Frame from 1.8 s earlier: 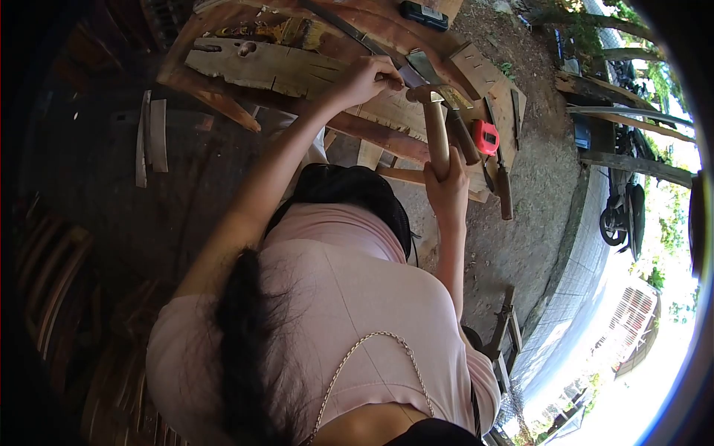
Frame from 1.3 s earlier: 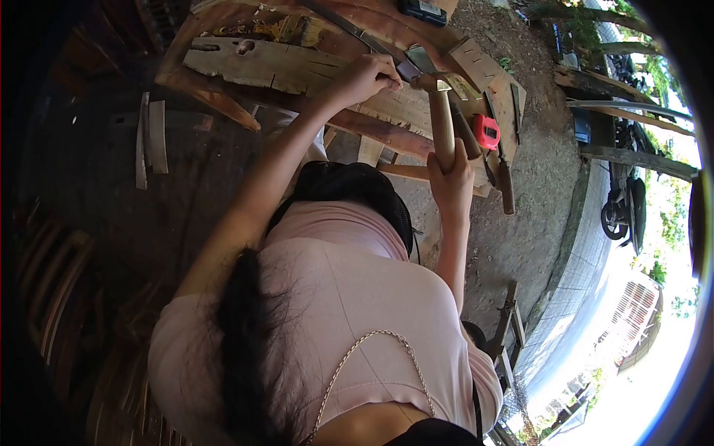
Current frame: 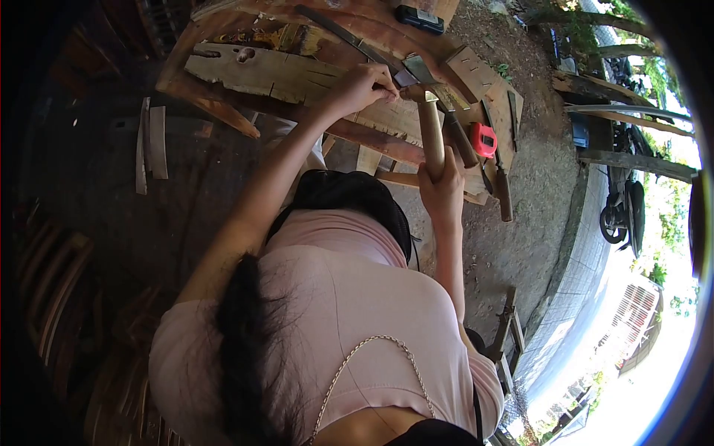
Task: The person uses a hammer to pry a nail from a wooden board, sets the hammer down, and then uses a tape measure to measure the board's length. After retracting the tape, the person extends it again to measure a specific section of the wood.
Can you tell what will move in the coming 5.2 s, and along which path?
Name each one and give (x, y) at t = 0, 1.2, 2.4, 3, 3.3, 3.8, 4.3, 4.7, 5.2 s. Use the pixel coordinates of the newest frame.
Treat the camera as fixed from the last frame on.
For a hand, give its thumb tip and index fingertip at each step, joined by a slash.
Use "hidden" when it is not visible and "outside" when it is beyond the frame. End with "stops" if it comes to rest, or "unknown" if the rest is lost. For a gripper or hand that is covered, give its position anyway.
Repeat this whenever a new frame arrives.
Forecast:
claw hammer with wooden handle: (431, 129) (430, 147) (429, 146) (427, 132) (428, 131) (428, 131) (435, 130) (421, 131) (434, 133)
right hand: (424, 166)/(436, 151) (424, 180)/(432, 169) (422, 178)/(429, 171) (427, 166)/(437, 156) (426, 167)/(438, 148) (428, 167)/(439, 150) (428, 168)/(436, 159) (414, 165)/(424, 156) (426, 167)/(435, 159)

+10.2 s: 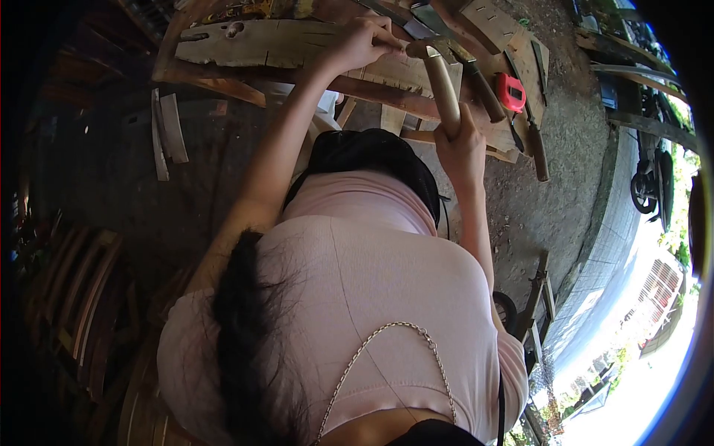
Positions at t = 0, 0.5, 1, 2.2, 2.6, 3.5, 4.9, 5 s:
claw hammer with wooden handle: (442, 86) (464, 86) (453, 79) (449, 90) (436, 88) (440, 87) stops
right hand: (442, 126)/(453, 109) (457, 125)/(468, 112) (443, 120)/(454, 110) (435, 131)/(448, 115) (439, 125)/(449, 109) stops

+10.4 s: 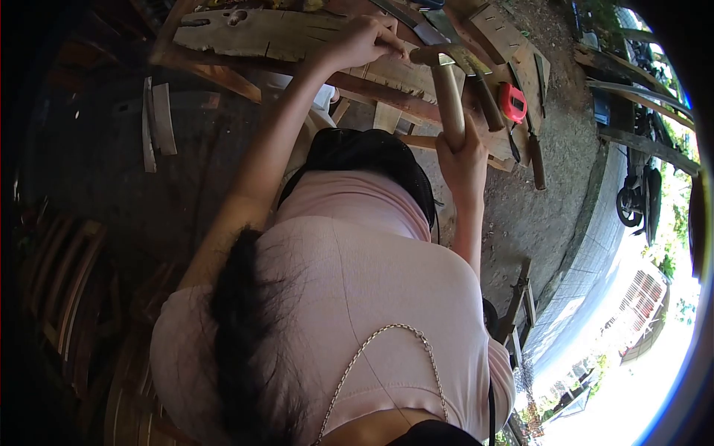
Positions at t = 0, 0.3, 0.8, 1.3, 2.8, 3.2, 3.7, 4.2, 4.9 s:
claw hammer with wooden handle: (448, 95) (443, 95) (457, 97) (455, 103) (448, 97) (449, 94) (441, 94) (434, 94) (435, 100)

